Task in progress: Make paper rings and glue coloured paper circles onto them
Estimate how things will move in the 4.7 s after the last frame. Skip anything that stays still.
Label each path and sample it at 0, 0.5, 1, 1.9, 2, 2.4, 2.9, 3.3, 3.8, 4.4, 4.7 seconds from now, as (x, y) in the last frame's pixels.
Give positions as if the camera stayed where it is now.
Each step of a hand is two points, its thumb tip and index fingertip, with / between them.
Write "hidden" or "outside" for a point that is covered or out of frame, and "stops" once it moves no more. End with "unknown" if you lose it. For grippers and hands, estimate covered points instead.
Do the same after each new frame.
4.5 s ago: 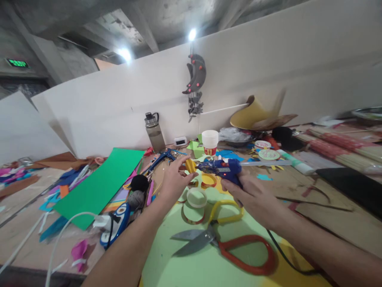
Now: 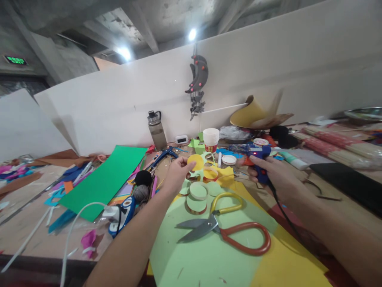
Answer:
yellow paper circle: (195, 163) (194, 162) (195, 161) (210, 171) (212, 171) hidden hidden hidden hidden (203, 157) (207, 169)
light green paper scrap with round holes: hidden hidden hidden hidden hidden (199, 161) (193, 161) (189, 161) (184, 161) (184, 163) (175, 169)
left hand: (198, 162)/(192, 164) (198, 162)/(192, 161) (199, 163)/(192, 161) (207, 167)/(203, 170) (199, 159)/(199, 166) (198, 179)/(196, 161) (180, 163)/(184, 162) (176, 161)/(180, 160) (176, 169)/(178, 170) (181, 163)/(180, 157) (201, 197)/(201, 182)

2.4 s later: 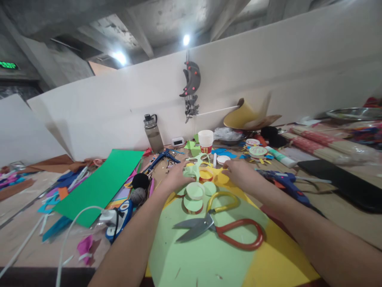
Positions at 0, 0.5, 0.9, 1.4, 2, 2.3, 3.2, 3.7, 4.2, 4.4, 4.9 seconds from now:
yellow paper circle: hidden hidden hidden hidden (200, 159) (203, 170) (201, 166) (201, 169) (202, 167) (202, 169) (198, 167)
paper ring with light green base: (195, 191) (195, 191) (195, 191) (195, 191) (195, 191) (196, 190) (196, 170) (196, 173) (199, 171) stops
light green paper scrap with round holes: (195, 163) (189, 163) (185, 163) (180, 163) (180, 166) (173, 172) stops
left hand: (195, 180)/(193, 163) (177, 166)/(181, 164) (173, 164)/(176, 163) (173, 172)/(175, 173) (178, 165)/(176, 160) (198, 198)/(197, 184) (207, 177)/(198, 160) (204, 167)/(199, 165) (195, 160)/(203, 161) (196, 160)/(206, 157) (209, 180)/(208, 160)
right hand: (224, 170)/(224, 171) (222, 172)/(226, 172) (211, 168)/(211, 171) (187, 169)/(189, 163) (199, 158)/(199, 158) (204, 167)/(203, 168) (204, 166)/(207, 158) (200, 167)/(204, 168) (202, 164)/(205, 162) (201, 165)/(204, 162) (207, 156)/(197, 166)

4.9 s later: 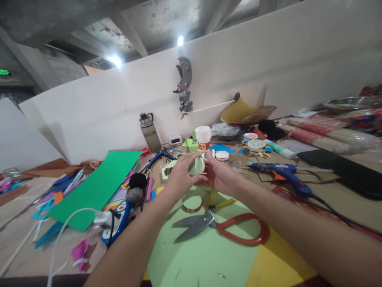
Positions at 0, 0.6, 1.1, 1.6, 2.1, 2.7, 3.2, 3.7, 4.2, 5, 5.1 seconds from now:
yellow paper circle: (195, 163) (189, 159) (193, 166) (200, 169) (206, 171) (197, 184) (198, 188) stops
paper ring with light green base: (196, 166) (187, 162) (190, 166) (194, 162) (198, 161) (179, 160) (182, 165) stops
left hand: (207, 175)/(205, 155) (184, 148)/(194, 148) (185, 151)/(200, 168) unknown
right hand: (204, 151)/(194, 162) (199, 159)/(196, 156) (200, 170)/(189, 159) (198, 162)/(197, 161) (205, 155)/(199, 156) (195, 173)/(194, 178) (211, 184)/(210, 175) (221, 154)/(221, 159) (221, 154)/(219, 151) (229, 171)/(227, 168) (226, 166)/(225, 166)

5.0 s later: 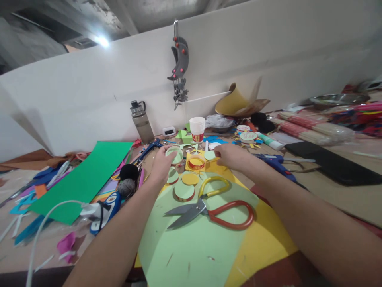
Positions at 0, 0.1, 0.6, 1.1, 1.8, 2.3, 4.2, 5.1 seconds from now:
yellow paper circle: (190, 179) (190, 179) (188, 171) (185, 162) (180, 173) (179, 181) stops
paper ring with light green base: (174, 155) (175, 156) (183, 181) (184, 184) stops
small yellow paper sheet: (200, 160) (200, 160) (201, 158) (199, 162) (192, 166) (192, 162) (170, 132) (157, 136)
red paper ring with yellow base: (196, 163) (196, 163) (196, 163) (196, 163) (194, 165) (194, 163) (167, 141) (155, 142)
left hand: (178, 150)/(175, 147) (179, 150)/(175, 147) (193, 174)/(192, 170) (187, 152)/(182, 160) (180, 168)/(179, 167) (183, 166)/(177, 170) (161, 150)/(160, 147) (152, 150)/(150, 148)
right hand: (221, 162)/(219, 159) (218, 157)/(218, 157) (205, 151)/(208, 153) (198, 154)/(199, 159) (199, 160)/(199, 161) (195, 153)/(196, 156) (196, 153)/(197, 147) (234, 174)/(234, 174)

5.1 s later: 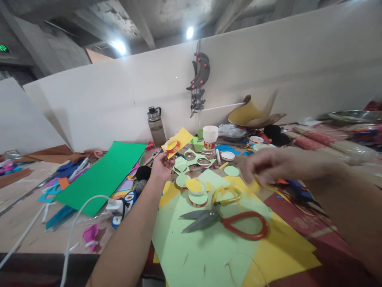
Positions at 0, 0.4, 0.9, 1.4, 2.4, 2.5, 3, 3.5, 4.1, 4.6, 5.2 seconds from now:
small yellow paper sheet: (178, 142) (179, 143) (176, 143) (171, 145) (167, 148) (167, 149) (170, 150) (181, 155) (171, 155) (187, 169) (187, 169)
red paper ring with yellow base: (172, 146) (173, 146) (172, 146) (168, 147) (164, 145) (164, 146) (168, 147) (176, 150) (167, 154) (178, 166) (178, 166)
light green paper scrap with round holes: (194, 159) (194, 159) (185, 161) (182, 163) (186, 163) (184, 165) (192, 162) (192, 162) (192, 154) (206, 145) (183, 143)
left hand: (168, 154)/(166, 151) (167, 154)/(165, 152) (167, 153)/(165, 152) (164, 153)/(162, 151) (162, 152)/(159, 150) (162, 152)/(159, 150) (165, 152)/(162, 152) (171, 153)/(168, 152) (169, 157)/(164, 154) (168, 151)/(164, 151) (177, 145)/(175, 148)
right hand: (255, 185)/(253, 185) (204, 168)/(202, 171) (189, 174)/(187, 171) (189, 161)/(188, 161) (186, 157)/(187, 159) (186, 156)/(187, 157) (242, 229)/(246, 233) (224, 194)/(224, 200) (206, 149)/(207, 150) (207, 143)/(213, 144) (204, 149)/(205, 154)

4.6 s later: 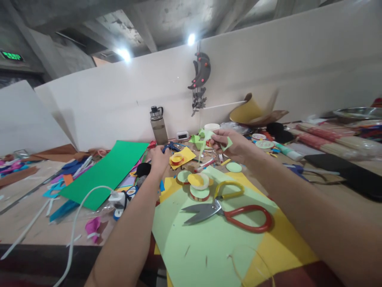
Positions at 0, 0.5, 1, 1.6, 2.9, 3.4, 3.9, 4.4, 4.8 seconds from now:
scissors with red and yellow handles: (218, 208) (218, 208) (218, 208) (218, 208) (218, 208) (218, 208) (218, 208) (217, 203) (215, 200)
light green paper scrap with round holes: (207, 139) (185, 139) (177, 136) (175, 140) (189, 149) (196, 146) (185, 141) (183, 143) (179, 143)
left hand: (170, 147)/(166, 148) (179, 139)/(176, 143) (172, 139)/(171, 142) (170, 141)/(170, 144) (186, 145)/(183, 146) (195, 151)/(193, 147) (188, 147)/(183, 145) (185, 146)/(181, 144) (178, 146)/(176, 143)
right hand: (208, 137)/(214, 138) (206, 145)/(206, 150) (208, 146)/(208, 149) (223, 162)/(220, 161) (201, 140)/(199, 145) (203, 141)/(206, 140) (278, 140)/(276, 137) unknown

